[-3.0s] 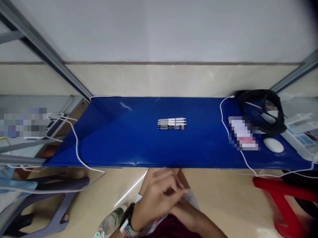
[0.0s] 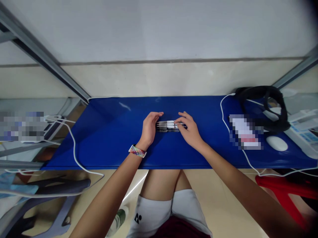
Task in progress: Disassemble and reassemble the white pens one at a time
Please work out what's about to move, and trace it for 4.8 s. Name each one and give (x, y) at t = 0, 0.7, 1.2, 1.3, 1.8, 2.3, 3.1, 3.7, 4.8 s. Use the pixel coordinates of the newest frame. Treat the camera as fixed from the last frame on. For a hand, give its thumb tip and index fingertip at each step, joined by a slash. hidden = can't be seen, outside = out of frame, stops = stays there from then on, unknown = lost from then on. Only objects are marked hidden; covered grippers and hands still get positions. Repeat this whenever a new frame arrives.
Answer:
dark translucent pen: (168, 131) (171, 136) (173, 120) (173, 115) (171, 101) stops
left hand: (155, 113)/(160, 116) (154, 114)/(158, 118) (168, 118)/(169, 119) (168, 114)/(168, 114) (162, 100)/(162, 102) (163, 103)/(160, 106) stops
right hand: (178, 124)/(174, 124) (174, 138)/(173, 139) (180, 121)/(179, 121) (180, 115)/(179, 114) (180, 100)/(180, 100) (178, 103)/(179, 103) stops

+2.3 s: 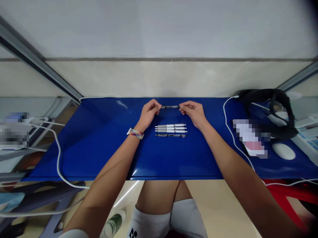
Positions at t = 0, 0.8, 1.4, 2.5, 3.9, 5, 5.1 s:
left hand: (162, 106)/(159, 109) (162, 108)/(160, 107) (161, 104)/(159, 107) (162, 106)/(158, 107) (157, 104)/(156, 104) (156, 101)/(156, 109) (156, 101)/(156, 109)
right hand: (179, 106)/(180, 106) (178, 108)/(179, 106) (178, 109)/(179, 106) (179, 107)/(180, 105) (191, 104)/(191, 102) stops

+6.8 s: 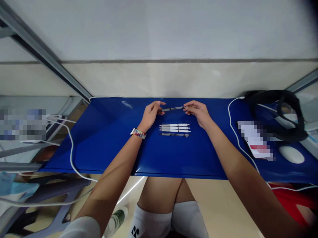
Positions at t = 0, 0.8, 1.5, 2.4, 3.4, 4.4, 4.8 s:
dark translucent pen: (173, 108) (174, 108) (175, 108) (172, 104) (175, 104) stops
left hand: (163, 101)/(166, 105) (167, 105)/(168, 108) (169, 111)/(167, 108) (168, 106)/(165, 104) (170, 107)/(167, 104) (169, 105)/(167, 101) (168, 105)/(166, 102)
right hand: (184, 108)/(184, 106) (185, 107)/(185, 106) (186, 106)/(186, 105) (188, 103)/(184, 101) (192, 102)/(186, 102) stops

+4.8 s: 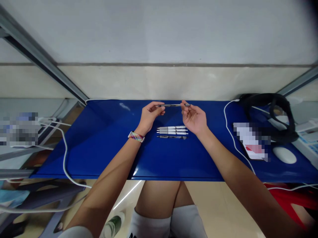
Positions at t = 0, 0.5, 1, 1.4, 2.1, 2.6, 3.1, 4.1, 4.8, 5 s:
dark translucent pen: (172, 105) (172, 106) (172, 106) (172, 106) (172, 106) (171, 106) (171, 107) (172, 115) (173, 124) (173, 125)
left hand: (166, 108)/(164, 104) (166, 108)/(164, 105) (165, 108)/(163, 105) (166, 109)/(163, 106) (166, 109)/(163, 106) (165, 108)/(163, 105) (166, 109)/(163, 106) (168, 116)/(168, 116) (167, 125)/(167, 126) (167, 125)/(168, 126)
right hand: (189, 105)/(183, 102) (189, 106)/(185, 101) (188, 106)/(184, 102) (188, 106)/(185, 101) (190, 106)/(185, 101) (190, 104)/(185, 101) (190, 105)/(187, 102) (180, 116)/(178, 114) (182, 123)/(180, 125) (181, 124)/(180, 125)

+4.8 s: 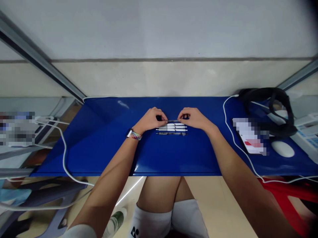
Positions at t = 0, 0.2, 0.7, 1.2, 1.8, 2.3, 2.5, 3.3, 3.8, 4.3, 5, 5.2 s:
dark translucent pen: (171, 134) (171, 134) (171, 134) (171, 134) (171, 134) (171, 134) (169, 133) (172, 119) (172, 109) (171, 106) stops
left hand: (166, 122)/(167, 122) (166, 122)/(167, 123) (166, 118)/(167, 123) (165, 118)/(166, 122) (162, 118)/(165, 123) (162, 118)/(164, 123) (162, 118)/(165, 122) (163, 106)/(167, 110) (166, 110)/(165, 108) (164, 107)/(162, 105) (163, 102)/(161, 112) (166, 108)/(163, 105)
right hand: (181, 120)/(179, 122) (181, 120)/(179, 122) (182, 121)/(180, 123) (182, 121)/(179, 123) (180, 121)/(179, 123) (174, 134)/(173, 135) (173, 136)/(172, 138) (179, 125)/(179, 124) (177, 110)/(178, 110) (182, 105)/(182, 105) stops

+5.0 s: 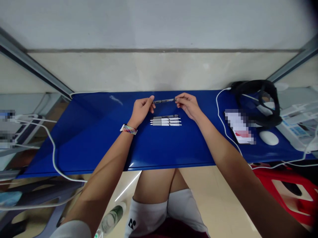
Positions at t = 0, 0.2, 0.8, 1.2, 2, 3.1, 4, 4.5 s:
left hand: (155, 97)/(155, 107) (159, 102)/(156, 99) (156, 98)/(154, 102) (155, 100)/(153, 99) (152, 98)/(151, 97) (148, 93)/(148, 101) (146, 91)/(148, 102) (150, 93)/(150, 104)
right hand: (175, 100)/(176, 99) (175, 100)/(176, 99) (174, 99)/(175, 98) (174, 99)/(176, 98) (179, 96)/(180, 95) (182, 96)/(183, 93) (183, 95)/(184, 93) (178, 98)/(178, 95)

